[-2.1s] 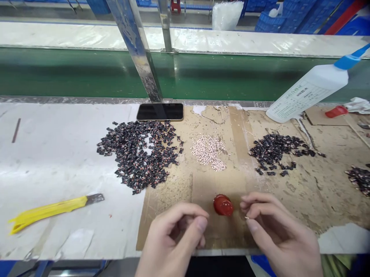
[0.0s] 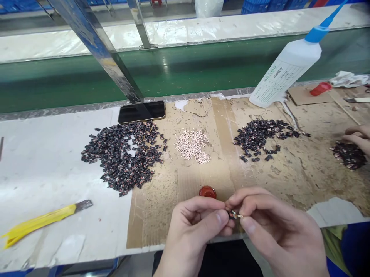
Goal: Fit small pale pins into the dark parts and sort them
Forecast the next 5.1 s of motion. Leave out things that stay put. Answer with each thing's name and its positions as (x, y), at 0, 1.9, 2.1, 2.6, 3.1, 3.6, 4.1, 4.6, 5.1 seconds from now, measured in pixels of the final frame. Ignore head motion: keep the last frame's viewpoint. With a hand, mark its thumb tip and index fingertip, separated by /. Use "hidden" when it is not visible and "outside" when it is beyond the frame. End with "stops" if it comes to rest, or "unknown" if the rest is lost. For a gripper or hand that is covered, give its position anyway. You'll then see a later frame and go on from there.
small dark plastic part: (233, 214) hidden (274, 160) stops
small dark plastic part: hidden hidden hidden hidden (152, 173) (166, 181) (160, 181) (185, 194) (219, 207)
small pale pin: hidden hidden hidden hidden hidden hidden hidden (229, 187) (222, 206)
left hand: (234, 212)/(225, 210) (154, 158)/(156, 151) (152, 157)/(155, 155) (149, 156)/(150, 157) (151, 172)/(147, 172) (163, 180)/(160, 176) (161, 180)/(162, 176) (194, 193)/(192, 191) (227, 210)/(222, 214)

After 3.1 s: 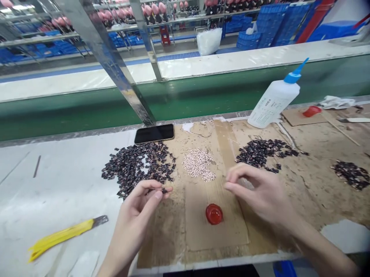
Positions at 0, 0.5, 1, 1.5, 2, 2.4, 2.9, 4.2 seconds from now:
small dark plastic part: (164, 190) (177, 197) (172, 197) (194, 209) (223, 223) hidden hidden (198, 230)
small pale pin: hidden hidden hidden (230, 203) (226, 221) (227, 249) (224, 256) (222, 222)
left hand: (164, 189)/(160, 189) (175, 197)/(171, 193) (173, 197)/(174, 193) (201, 209)/(200, 207) (230, 225)/(227, 230) (230, 249)/(231, 261) (223, 255)/(232, 269) (198, 232)/(201, 227)
right hand: (226, 183)/(233, 190) (200, 168)/(196, 174) (203, 165)/(195, 165) (231, 204)/(229, 193) (228, 226)/(231, 222) (231, 250)/(228, 254) (226, 252)/(225, 261) (226, 222)/(223, 223)

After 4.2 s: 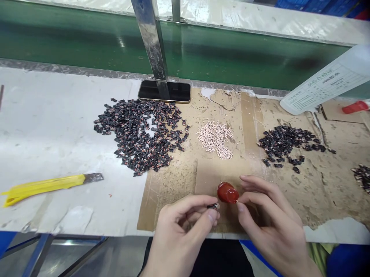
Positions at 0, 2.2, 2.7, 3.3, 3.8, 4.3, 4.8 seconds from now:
small dark plastic part: (213, 206) (261, 226) (271, 230) (305, 165) hidden hidden hidden
small dark plastic part: hidden hidden hidden hidden hidden (178, 136) (188, 148)
right hand: (241, 203)/(240, 203) (264, 232)/(277, 237) unknown

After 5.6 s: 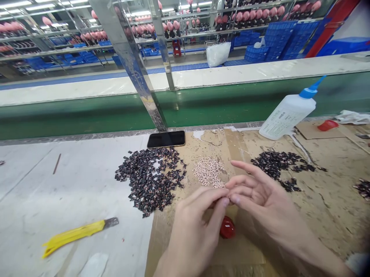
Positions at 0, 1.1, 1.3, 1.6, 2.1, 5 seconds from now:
small dark plastic part: hidden hidden hidden (199, 250) (194, 243) hidden
small pale pin: hidden (247, 268) (245, 274) (244, 237) (235, 235) hidden
left hand: (223, 201)/(235, 201) (247, 264)/outside (247, 271)/outside (209, 251)/(208, 237) (199, 248)/(198, 241) (230, 225)/(223, 212)
right hand: (231, 193)/(230, 165) (247, 264)/(244, 273) (244, 273)/outside (248, 237)/(247, 241) (241, 236)/(236, 234) unknown

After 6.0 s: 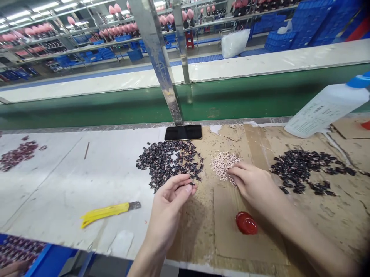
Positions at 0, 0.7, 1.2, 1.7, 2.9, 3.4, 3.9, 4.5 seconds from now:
small dark plastic part: (192, 185) (197, 198) (204, 229) (223, 227) hidden hidden hidden hidden
small pale pin: hidden hidden hidden hidden hidden (259, 230) (269, 258) (258, 234)
left hand: (192, 184)/(188, 178) (199, 191)/(194, 185) (208, 220)/(200, 208) (228, 231)/(219, 224) (238, 215)/(251, 214) (255, 233)/(264, 253) (265, 258)/(274, 267) (223, 226)/(235, 224)
right hand: (235, 172)/(227, 178) (239, 172)/(232, 172) unknown

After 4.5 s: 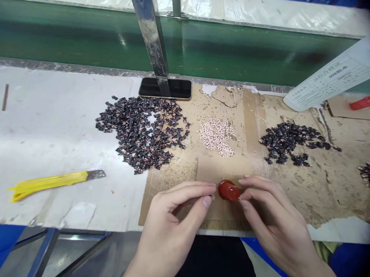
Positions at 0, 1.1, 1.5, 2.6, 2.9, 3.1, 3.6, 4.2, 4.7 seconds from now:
small dark plastic part: hidden (270, 219) (275, 220) (299, 229) (304, 190) (305, 181) (307, 158) hidden hidden
small pale pin: (239, 199) (273, 217) (272, 219) hidden hidden hidden hidden hidden hidden
small dark plastic part: hidden hidden hidden hidden hidden hidden hidden (188, 157) (210, 172)
left hand: (207, 196)/(222, 194) (279, 219)/(251, 210) (283, 221)/(252, 214) (301, 233)/(250, 228) unknown
right hand: (245, 202)/(241, 200) (270, 213)/(276, 225) (270, 219)/(276, 230) unknown

